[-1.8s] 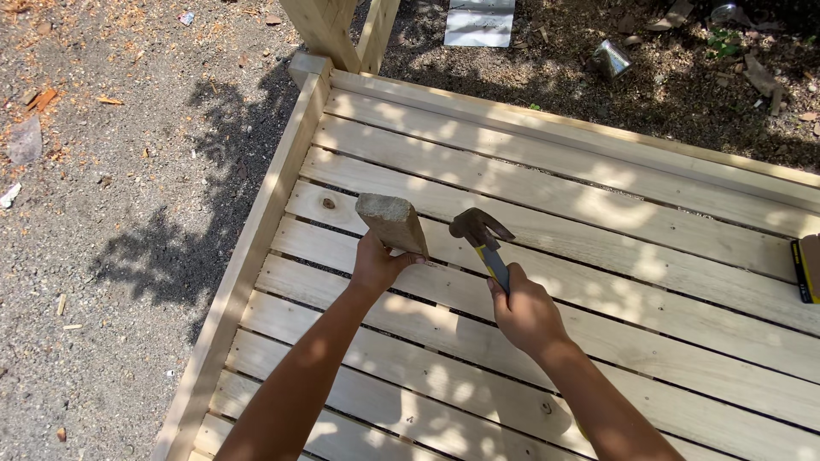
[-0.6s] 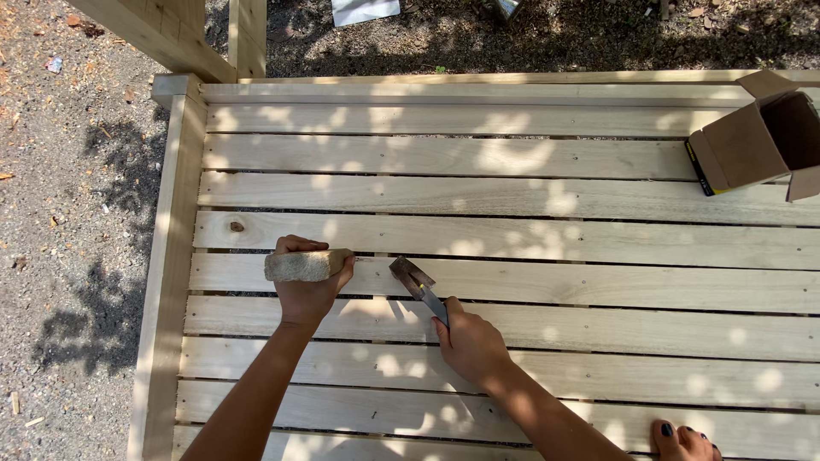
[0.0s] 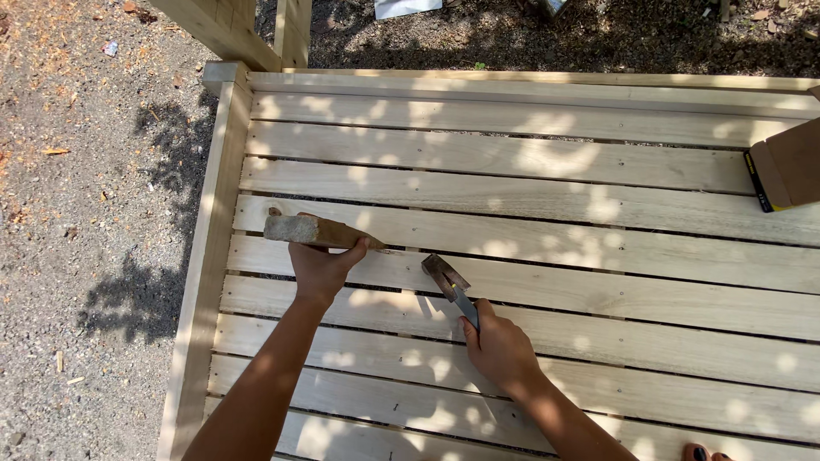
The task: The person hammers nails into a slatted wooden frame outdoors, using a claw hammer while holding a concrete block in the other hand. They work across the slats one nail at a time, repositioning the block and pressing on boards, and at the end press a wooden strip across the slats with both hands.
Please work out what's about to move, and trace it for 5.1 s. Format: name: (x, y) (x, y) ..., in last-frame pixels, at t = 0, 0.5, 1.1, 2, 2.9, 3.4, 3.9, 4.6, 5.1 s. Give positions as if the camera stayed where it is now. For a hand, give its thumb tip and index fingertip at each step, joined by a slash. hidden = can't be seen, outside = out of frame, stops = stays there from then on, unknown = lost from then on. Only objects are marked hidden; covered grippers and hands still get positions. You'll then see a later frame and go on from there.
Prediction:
claw hammer with yellow and gray handle: (459, 296) (466, 292) (465, 278) (456, 254) (424, 273) (430, 265) (442, 256) (434, 230) (427, 215)
gray-brown wedge-shaped block: (318, 232) (268, 216) (329, 258) (323, 267) (320, 261) (318, 250) (319, 247) (296, 232) (313, 291)
left hand: (366, 243)/(337, 229) (319, 227)/(302, 216) (367, 266)/(350, 259) (369, 277)/(347, 268) (362, 268)/(353, 268) (361, 262)/(346, 257) (364, 259)/(343, 247) (340, 227)/(298, 222) (358, 288)/(315, 275)
right hand: (462, 320)/(474, 316) (466, 315)/(478, 315) (462, 301)/(476, 307) (454, 299)/(457, 289) (428, 295)/(444, 297) (441, 290)/(459, 291) (460, 277)/(473, 268) (452, 244)/(465, 233) (446, 228)/(459, 218)

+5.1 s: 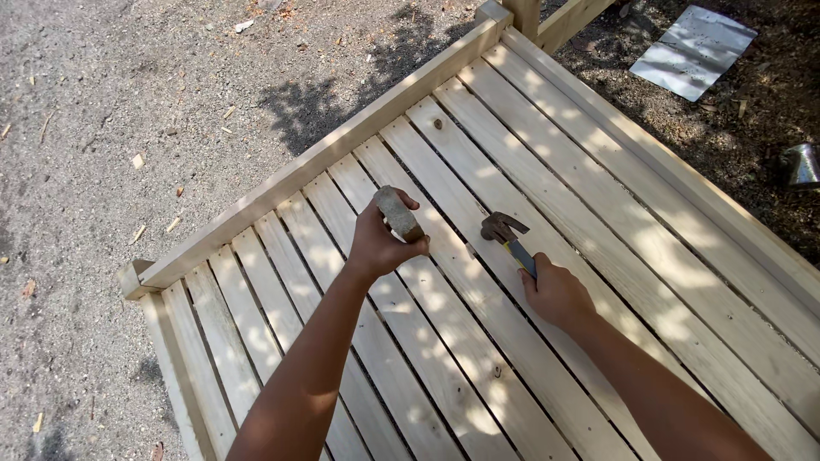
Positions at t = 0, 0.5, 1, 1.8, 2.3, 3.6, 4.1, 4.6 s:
claw hammer with yellow and gray handle: (518, 250) (520, 259) (500, 256) (514, 251) (500, 265) (550, 265) (528, 269) (505, 258)
gray-brown wedge-shaped block: (400, 215) (402, 232) (414, 236) (417, 234) (415, 235) (411, 230) (411, 225) (410, 221)
left hand: (427, 243)/(411, 208) (434, 254)/(411, 214) (443, 258)/(420, 232) (440, 255)/(420, 233) (438, 256)/(417, 232) (436, 253)/(417, 227) (435, 250)/(415, 231) (432, 247)/(410, 227)
right hand: (522, 272)/(539, 274) (522, 285)/(542, 297) (503, 291)/(521, 284) (513, 286)/(529, 280) (497, 292)/(522, 293) (533, 302)/(541, 308) (515, 293)/(526, 291) (495, 275)/(515, 274)

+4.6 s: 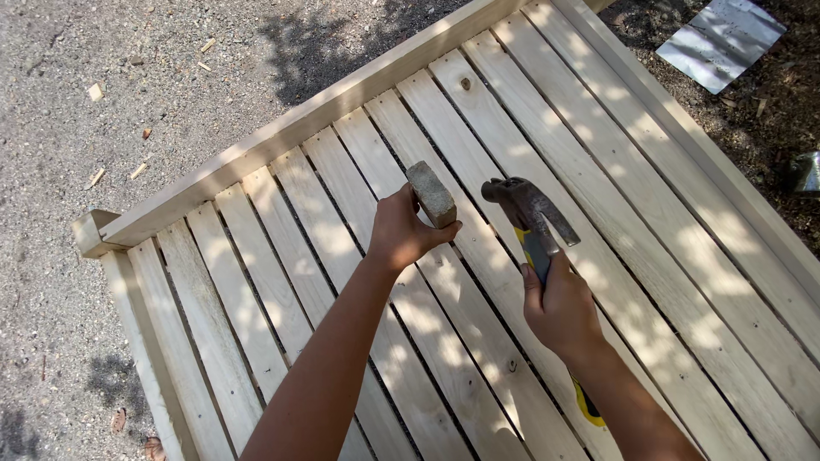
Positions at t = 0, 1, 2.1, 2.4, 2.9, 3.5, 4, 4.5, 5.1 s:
claw hammer with yellow and gray handle: (536, 247) (548, 263) (553, 275) (554, 279) (549, 247) (527, 286) (729, 230) (505, 250) (539, 246)
gray-brown wedge-shaped block: (432, 196) (426, 191) (352, 221) (354, 225) (390, 217) (403, 224) (405, 222) (399, 217) (393, 211)
left hand: (456, 227)/(430, 203) (463, 209)/(430, 176) (385, 226)/(357, 198) (387, 235)/(356, 202) (424, 251)/(390, 199) (430, 251)/(399, 209) (430, 252)/(399, 209) (425, 246)/(391, 200) (422, 239)/(388, 194)
right hand: (524, 265)/(544, 265) (543, 284)/(559, 295) (547, 296)/(562, 305) (548, 302)/(566, 310) (553, 293)/(566, 290) (503, 322)/(503, 297) (672, 269)/(656, 261) (498, 272)/(514, 278) (532, 280)/(541, 289)

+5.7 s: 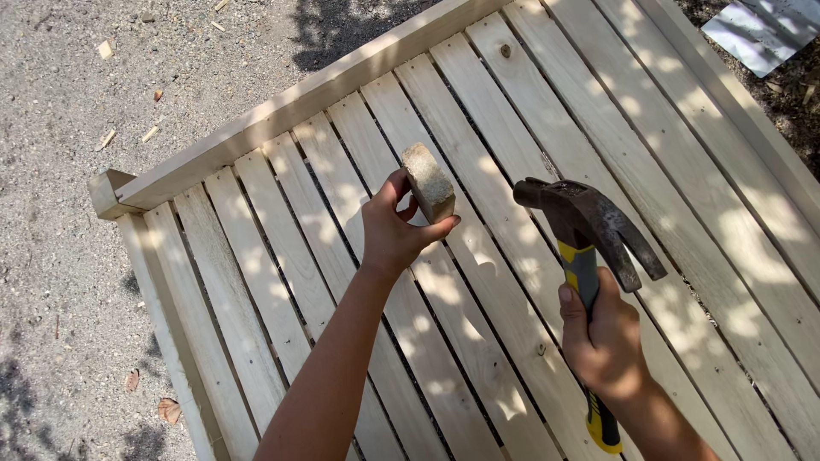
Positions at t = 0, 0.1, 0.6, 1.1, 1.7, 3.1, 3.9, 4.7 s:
claw hammer with yellow and gray handle: (580, 269) (529, 268) (508, 251) (532, 262) (530, 268) (497, 333) (509, 331) (467, 312)
gray-brown wedge-shaped block: (428, 183) (428, 182) (424, 176) (413, 180) (392, 181) (425, 196) (429, 196) (418, 200)
left hand: (453, 218)/(420, 171) (453, 218)/(422, 172) (449, 210)/(416, 166) (440, 200)/(414, 167) (431, 201)/(398, 162) (422, 166)/(423, 170) (436, 162)/(427, 166) (409, 151)/(412, 160)
right hand: (560, 287)/(566, 274) (519, 285)/(538, 275) (508, 272)/(525, 279) (528, 280)/(541, 291) (527, 291)/(539, 295) (474, 363)/(489, 366) (482, 354)/(490, 365) (453, 335)/(467, 346)

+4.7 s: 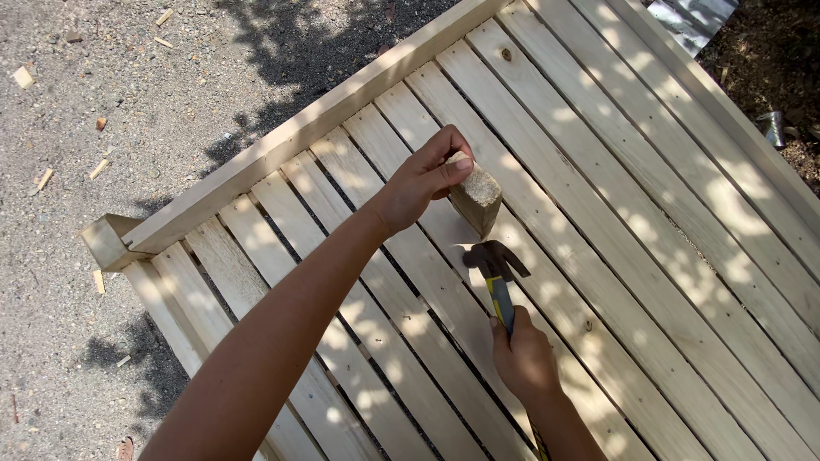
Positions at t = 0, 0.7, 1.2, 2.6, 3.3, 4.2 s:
claw hammer with yellow and gray handle: (501, 297) (575, 318) (590, 293) (586, 280) (552, 275) (556, 262)
gray-brown wedge-shaped block: (475, 197) (474, 189) (446, 141) (354, 271) (352, 269) (442, 190)
left hand: (468, 152)/(462, 160) (509, 227)/(470, 163) (483, 182)/(446, 116) (389, 297)/(362, 249) (390, 298)/(364, 248) (458, 227)/(432, 172)
right hand: (493, 321)/(506, 328) (557, 335)/(564, 343) (572, 309)/(583, 322) (579, 299)/(589, 302) (553, 295)/(565, 292) (550, 281)/(567, 286)

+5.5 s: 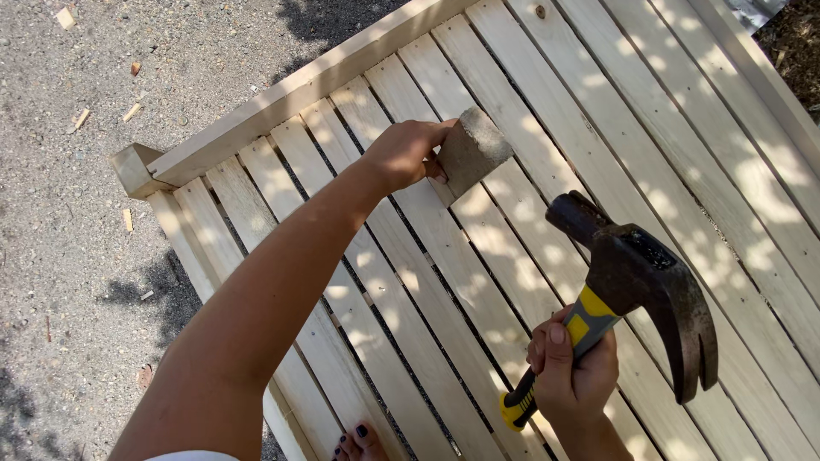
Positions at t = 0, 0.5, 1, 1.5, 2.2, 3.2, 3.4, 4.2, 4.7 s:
claw hammer with yellow and gray handle: (592, 318) (538, 282) (534, 328) (480, 307) (556, 288) (517, 281) (479, 283) (553, 254) (557, 237)
gray-brown wedge-shaped block: (473, 152) (468, 145) (464, 148) (465, 150) (466, 146) (460, 146) (458, 144) (441, 144) (324, 142)
left hand: (435, 172)/(461, 138) (435, 171)/(464, 114) (436, 178)/(457, 123) (437, 177)/(461, 119) (434, 174)/(458, 118) (431, 172)/(450, 131) (433, 176)/(450, 133) (463, 190)/(442, 132) (366, 181)/(349, 137)
right hand: (557, 328)/(556, 323) (515, 307)/(515, 314) (510, 342)/(509, 336) (474, 330)/(487, 333) (531, 314)/(533, 316) (498, 298)/(506, 297) (471, 298)/(486, 298) (539, 271)/(546, 280) (543, 253)/(556, 263)

